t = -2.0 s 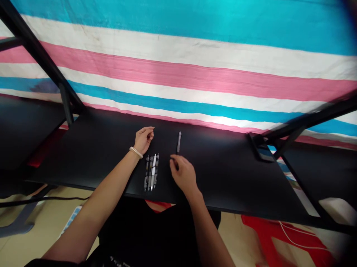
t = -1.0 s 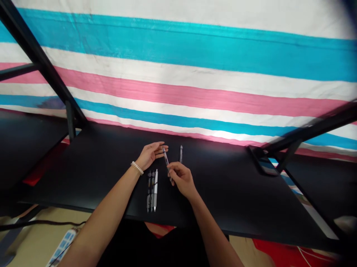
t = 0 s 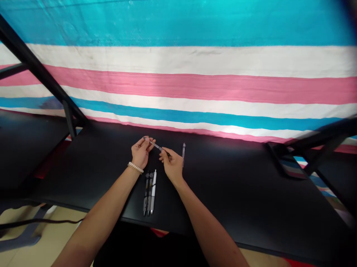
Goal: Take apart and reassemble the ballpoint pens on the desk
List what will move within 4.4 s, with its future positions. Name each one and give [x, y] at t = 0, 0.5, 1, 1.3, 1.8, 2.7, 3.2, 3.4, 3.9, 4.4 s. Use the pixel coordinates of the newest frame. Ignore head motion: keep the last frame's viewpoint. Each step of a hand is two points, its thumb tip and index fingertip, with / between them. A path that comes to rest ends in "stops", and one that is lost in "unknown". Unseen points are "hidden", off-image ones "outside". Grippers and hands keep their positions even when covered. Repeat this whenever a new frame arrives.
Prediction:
gray and black ballpoint pen: [160, 148] [159, 147] [160, 147] [164, 147] [160, 149] [159, 147] [158, 148] [158, 148] [147, 149] [138, 149]
left hand: [150, 137]/[149, 138] [149, 137]/[148, 137] [144, 135]/[144, 136] [138, 134]/[138, 134] [148, 136]/[148, 136] [148, 137]/[148, 136] [149, 137]/[149, 136] [149, 137]/[149, 136] [135, 135]/[139, 146] [121, 138]/[127, 148]
right hand: [163, 152]/[160, 148] [162, 151]/[162, 147] [166, 149]/[164, 147] [169, 148]/[166, 148] [164, 152]/[162, 150] [163, 151]/[162, 150] [161, 153]/[160, 150] [162, 153]/[159, 154] [158, 155]/[157, 154] [173, 151]/[171, 160]

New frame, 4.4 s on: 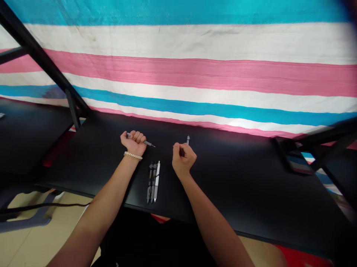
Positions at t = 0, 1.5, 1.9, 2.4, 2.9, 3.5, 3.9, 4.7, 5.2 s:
gray and black ballpoint pen: [142, 140] [164, 140] [173, 139] [198, 151] [198, 150] [193, 148] stops
left hand: [125, 129]/[131, 139] [160, 131]/[167, 131] [166, 137]/[170, 134] [159, 135]/[158, 134] [157, 134]/[154, 135] [158, 135]/[155, 136] stops
right hand: [178, 143]/[175, 152] [168, 148]/[166, 143] [173, 152]/[174, 145] [198, 155]/[196, 154] [195, 156]/[198, 156] [191, 155]/[191, 155] [190, 155]/[189, 154] [197, 158]/[195, 147] [196, 160]/[193, 138]

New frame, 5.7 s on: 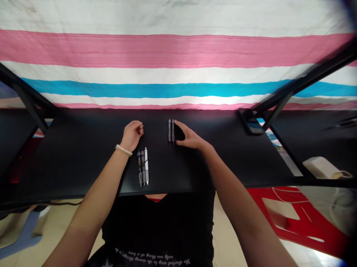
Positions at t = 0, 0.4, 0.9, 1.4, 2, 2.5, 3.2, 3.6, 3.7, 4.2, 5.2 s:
right hand: [178, 142]/[174, 120] [176, 142]/[172, 121] [175, 142]/[171, 122] [174, 142]/[171, 122] [174, 146]/[172, 121] [172, 146]/[172, 122] [174, 142]/[173, 121] [174, 144]/[172, 121] [174, 144]/[172, 122] [174, 144]/[172, 121] [150, 175]/[151, 177]

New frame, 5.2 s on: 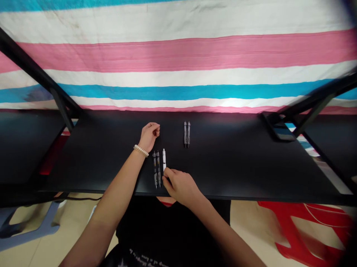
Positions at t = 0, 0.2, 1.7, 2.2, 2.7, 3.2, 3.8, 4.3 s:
white ballpoint pen: [165, 165] [168, 165] [163, 129] [164, 127] [173, 126] [167, 128] stops
left hand: [160, 125]/[157, 127] [160, 125]/[157, 127] [155, 118]/[155, 121] [153, 118]/[153, 119] [139, 118]/[141, 118] [148, 118]/[150, 119] [155, 118]/[155, 119] [154, 118]/[154, 119]
right hand: [166, 177]/[166, 180] [170, 178]/[165, 178] [170, 132]/[164, 131] [170, 133]/[167, 132] [178, 129]/[176, 126] [174, 131]/[172, 129] [171, 132]/[170, 130] [171, 134]/[169, 133]

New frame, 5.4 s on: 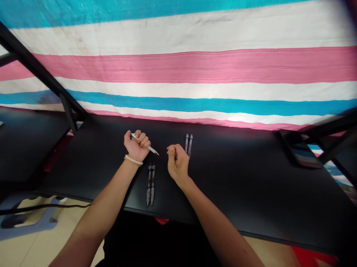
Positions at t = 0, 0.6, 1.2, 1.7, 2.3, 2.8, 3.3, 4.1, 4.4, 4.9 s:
white ballpoint pen: [146, 145] [164, 143] [200, 150] [194, 148] stops
gray and black ballpoint pen: [153, 185] [153, 185] [153, 185] [153, 185] [153, 185] [157, 184] [164, 151] [157, 138] stops
left hand: [132, 129]/[135, 139] [144, 126]/[165, 132] [146, 130]/[150, 132] [148, 131]/[150, 134] [148, 132]/[149, 135] [148, 132]/[149, 135] [158, 135]/[162, 134] [150, 128]/[149, 129] stops
right hand: [172, 147]/[167, 151] [168, 153]/[163, 151] [199, 156]/[196, 156] [193, 154]/[192, 151] [173, 173]/[171, 169] [157, 198]/[157, 201] [164, 159]/[168, 157] [160, 145]/[161, 136] [162, 145]/[159, 141] [164, 143]/[163, 137]

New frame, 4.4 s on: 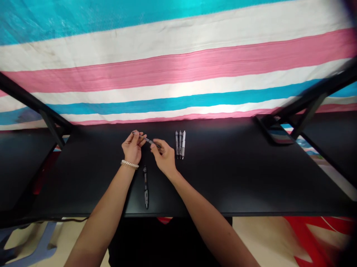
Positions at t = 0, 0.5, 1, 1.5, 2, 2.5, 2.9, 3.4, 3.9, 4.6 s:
gray and black ballpoint pen: [151, 142] [150, 141] [154, 141] [150, 143] [150, 141] [151, 142] [151, 142] [150, 142] [151, 144] [136, 147]
left hand: [139, 132]/[138, 132] [140, 131]/[138, 132] [126, 131]/[126, 132] [137, 131]/[136, 131] [139, 131]/[137, 131] [141, 132]/[140, 131] [139, 131]/[138, 130] [139, 131]/[138, 130] [140, 132]/[139, 131] [120, 134]/[125, 144]
right hand: [153, 146]/[150, 143] [154, 144]/[153, 139] [158, 143]/[157, 140] [155, 146]/[152, 144] [157, 145]/[152, 145] [155, 146]/[152, 145] [154, 144]/[154, 144] [154, 145]/[152, 145] [154, 143]/[155, 156] [165, 143]/[159, 152]

